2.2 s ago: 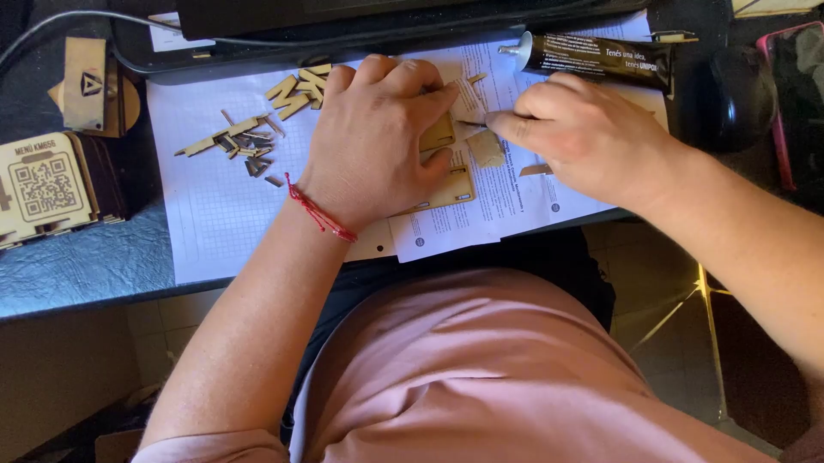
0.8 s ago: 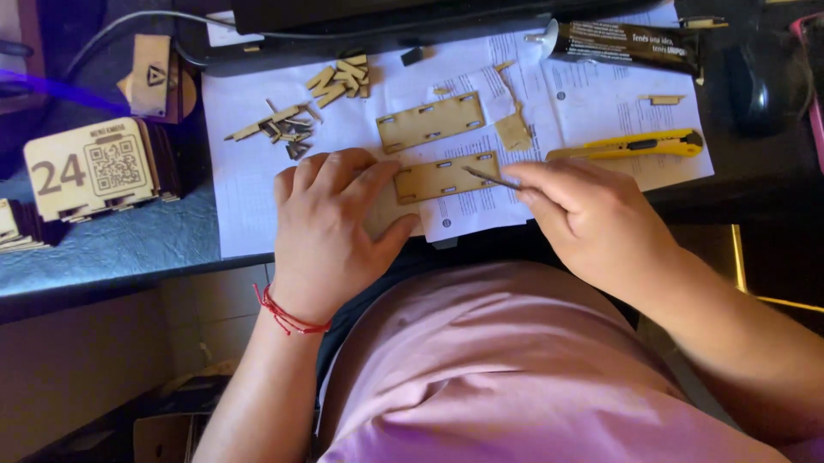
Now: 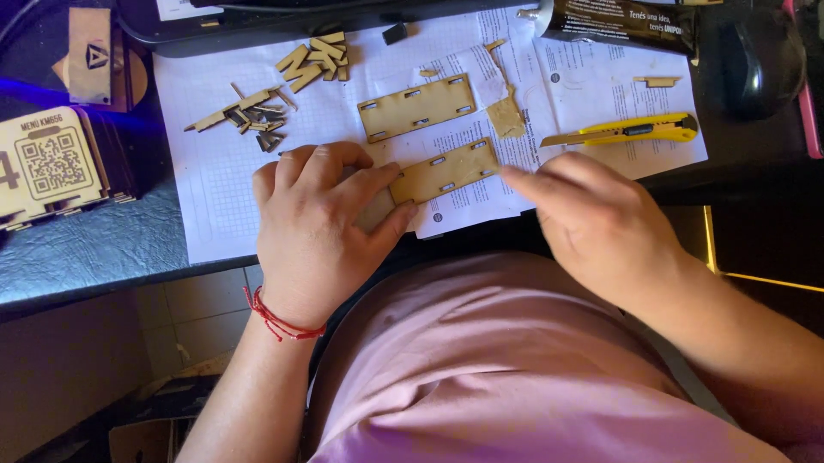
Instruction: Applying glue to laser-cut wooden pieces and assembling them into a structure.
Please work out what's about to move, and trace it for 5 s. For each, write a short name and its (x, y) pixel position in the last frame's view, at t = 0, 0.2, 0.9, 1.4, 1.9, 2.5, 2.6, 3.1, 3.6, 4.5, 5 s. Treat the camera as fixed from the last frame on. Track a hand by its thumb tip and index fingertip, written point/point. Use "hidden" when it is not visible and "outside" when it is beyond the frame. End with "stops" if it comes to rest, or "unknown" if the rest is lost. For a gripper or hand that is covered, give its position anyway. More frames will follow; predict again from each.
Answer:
thin wooden spreader stick: (498, 171) (479, 165) (479, 154) (496, 177) (491, 176) (497, 174) (486, 170) (487, 157) (485, 160) (494, 185) (493, 185)
right hand: (547, 187)/(504, 170) (527, 192)/(482, 171) (535, 185)/(486, 154) (538, 214)/(498, 185) (525, 205)/(488, 176) (538, 204)/(499, 179) (531, 198)/(479, 167) (531, 191)/(492, 162) (527, 183)/(490, 161) (514, 219)/(499, 194) (530, 215)/(506, 191)

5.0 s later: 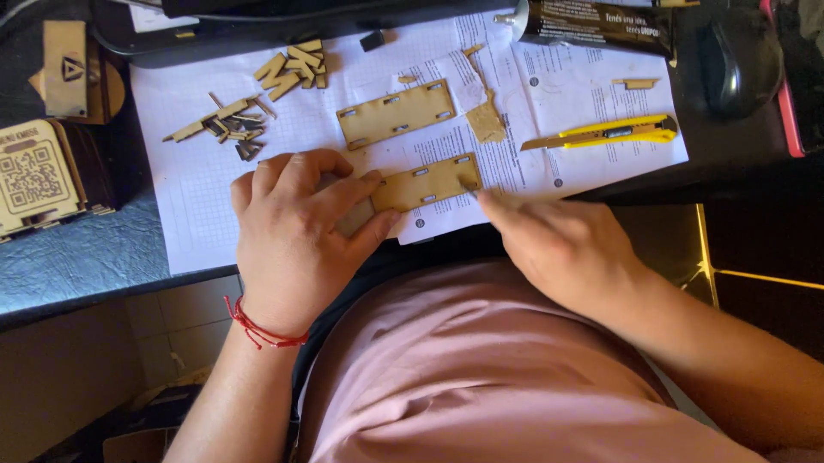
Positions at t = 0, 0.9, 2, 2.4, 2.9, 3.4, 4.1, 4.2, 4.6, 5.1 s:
slotted rectangular wooden panel: (426, 184) (424, 181) (427, 181) (426, 182) (426, 181) (424, 177) (425, 183) (426, 180) (422, 182) (410, 189)
thin wooden spreader stick: (474, 189) (485, 185) (490, 181) (476, 184) (445, 209) (431, 201) (546, 118) stops
black Unipox glue tube: (594, 24) (594, 24) (594, 24) (594, 24) (594, 24) (594, 24) (597, 27) (596, 26) (581, 50) (444, 171)
left hand: (398, 217)/(374, 179) (397, 216)/(375, 178) (401, 214)/(375, 177) (399, 215)/(373, 178) (397, 214)/(374, 177) (397, 216)/(373, 176) (406, 224)/(361, 181) (401, 223)/(361, 178) (396, 222)/(363, 183) (383, 227)/(360, 185)
right hand: (512, 218)/(487, 195) (519, 205)/(490, 186) (524, 202)/(495, 186) (511, 211)/(481, 188) (479, 230)/(441, 205) (474, 226)/(441, 205) (598, 49)/outside (584, 63)/outside (604, 73)/(574, 13) (490, 155)/(492, 157)

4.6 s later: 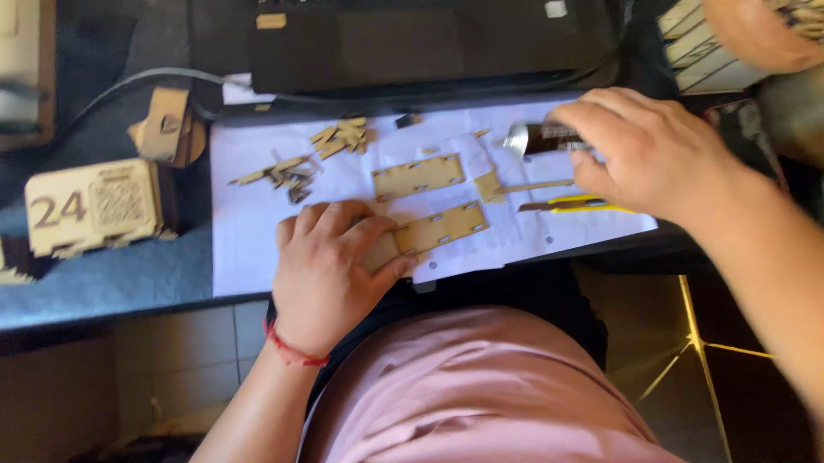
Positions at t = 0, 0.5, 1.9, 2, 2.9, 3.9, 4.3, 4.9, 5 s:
slotted rectangular wooden panel: (440, 228) (430, 232) (424, 234) (426, 234) (424, 232) (430, 234) (426, 231) (434, 230) (435, 229)
black Unipox glue tube: (566, 136) (457, 220) (458, 225) (461, 226) (449, 241) (475, 219) (469, 225) (552, 230) (550, 223)
right hand: (584, 153)/(561, 110) (497, 209)/(498, 211) (500, 216)/(460, 183) (492, 229)/(464, 193) (491, 244)/(470, 220) (507, 209)/(486, 200) (507, 217)/(488, 208) (542, 277)/(497, 207) (541, 259)/(525, 238)

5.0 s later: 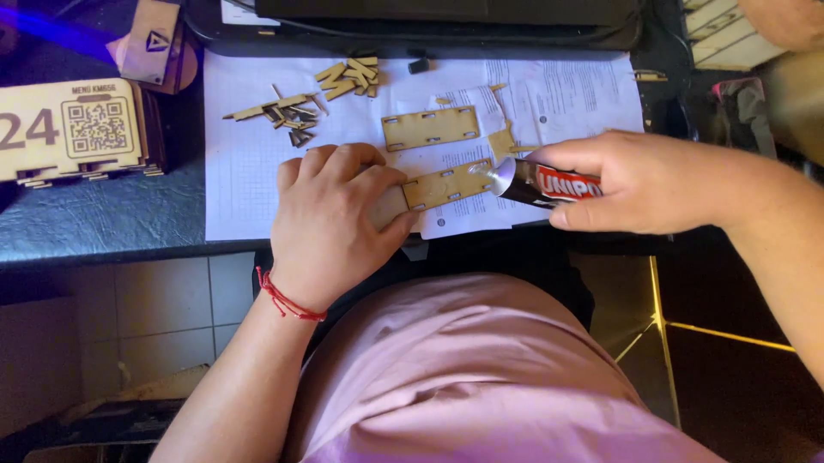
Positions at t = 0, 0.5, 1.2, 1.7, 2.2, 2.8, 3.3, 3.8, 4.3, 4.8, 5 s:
slotted rectangular wooden panel: (448, 185) (455, 182) (455, 182) (455, 179) (456, 177) (456, 180) (483, 207) (488, 214) (494, 217) (501, 219) (507, 223)
thin wooden spreader stick: (553, 147) (553, 147) (553, 147) (546, 145) (495, 188) (523, 194) (534, 237) (561, 241) (540, 244) (546, 245) (523, 272)
black Unipox glue tube: (566, 185) (594, 94) (565, 101) (579, 93) stops
left hand: (417, 217)/(399, 178) (421, 216)/(401, 180) (420, 214)/(403, 177) (419, 211)/(403, 173) (424, 210)/(405, 171) (411, 231)/(380, 194) (429, 274)/(392, 229) (436, 281)/(397, 236) (442, 290)/(405, 248) (450, 289)/(411, 252) (451, 287)/(417, 244)
right hand: (554, 221)/(538, 200) (582, 115)/(554, 74) (564, 118)/(539, 88) (560, 149)/(563, 145) (519, 194)/(519, 193) (547, 193)/(550, 192) (568, 235)/(566, 235) (592, 242)/(596, 239) (572, 245)/(571, 246) (579, 251)/(579, 249) (553, 279)/(559, 267)

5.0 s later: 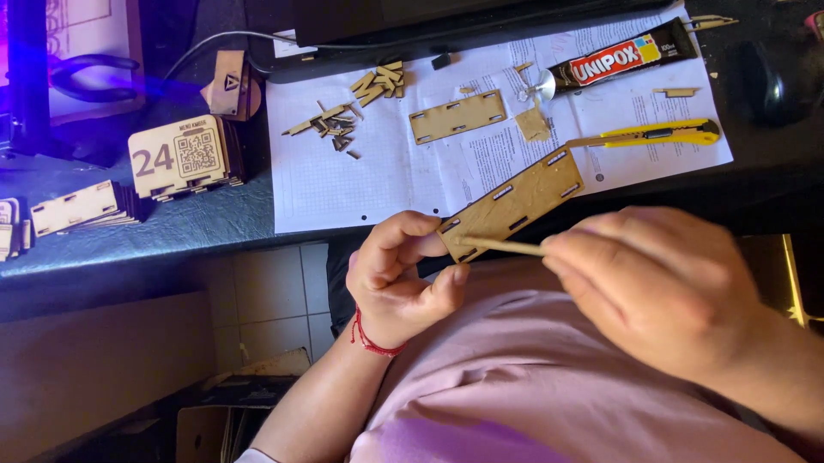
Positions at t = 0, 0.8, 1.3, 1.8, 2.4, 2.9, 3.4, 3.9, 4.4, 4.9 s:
thin wooden spreader stick: (519, 247) (530, 248) (521, 247) (560, 232) (549, 220) (527, 239) (568, 211) (554, 214) (587, 187) (544, 246)
left hand: (461, 266)/(426, 227) (462, 269)/(428, 226) (469, 271)/(437, 225) (462, 273)/(422, 233) (466, 272)/(426, 233) (476, 280)/(437, 242) (459, 270)/(423, 234) (459, 273)/(420, 235) (457, 272)/(418, 237) (465, 272)/(428, 237)
right hand: (550, 253)/(553, 240) (567, 236)/(568, 243) (555, 235)/(554, 241) (587, 233)/(587, 227) (588, 218)/(586, 224) (561, 244)/(561, 242) (602, 215)/(600, 215) (591, 220)/(588, 221) (628, 192)/(626, 199) (577, 247)/(586, 247)

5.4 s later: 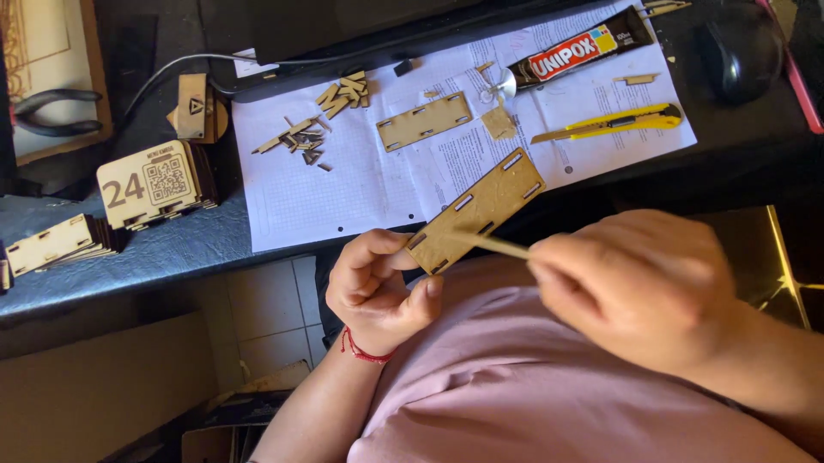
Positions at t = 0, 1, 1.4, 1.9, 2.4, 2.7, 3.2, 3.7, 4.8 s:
slotted rectangular wooden panel: (476, 212) (476, 215) (479, 212) (486, 210) (492, 213) (492, 219) (501, 229) stops
thin wooden spreader stick: (507, 248) (565, 196) (536, 228) (495, 253) (492, 258) (496, 253) (503, 238) (510, 239) (516, 258)
left hand: (435, 278)/(393, 244) (435, 280)/(394, 246) (439, 276)/(400, 245) (445, 273)/(407, 238) (451, 278)/(415, 237) (452, 279)/(417, 237) (452, 286)/(423, 240) stops
right hand: (540, 248)/(541, 252) (599, 197)/(596, 201) (565, 226)/(561, 228) (522, 257)/(524, 248) (523, 257)/(521, 249) (530, 247)/(527, 242) (537, 226)/(537, 226) (548, 230)/(545, 228) (549, 249)/(545, 241)

